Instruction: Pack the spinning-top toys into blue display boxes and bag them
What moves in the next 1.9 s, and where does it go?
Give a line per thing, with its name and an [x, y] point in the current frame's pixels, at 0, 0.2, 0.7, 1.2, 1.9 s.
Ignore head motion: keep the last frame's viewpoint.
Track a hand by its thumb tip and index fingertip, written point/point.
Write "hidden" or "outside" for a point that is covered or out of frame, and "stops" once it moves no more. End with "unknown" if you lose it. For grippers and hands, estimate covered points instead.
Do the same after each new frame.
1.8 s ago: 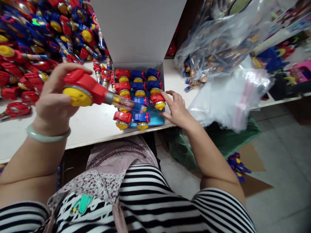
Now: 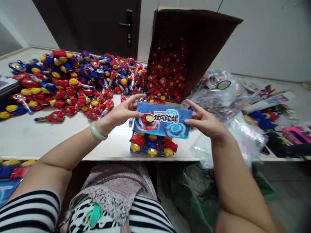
blue display box with lid: [158, 126] [156, 123] [155, 127] [155, 124] [152, 123]
left hand: [145, 113]/[145, 96] [147, 109]/[145, 94] [143, 124]/[143, 110] [139, 125]/[142, 110] [132, 132]/[138, 120]
right hand: [183, 119]/[181, 103] [180, 113]/[180, 104] [175, 129]/[176, 116] [175, 133]/[175, 119] [170, 138]/[169, 128]

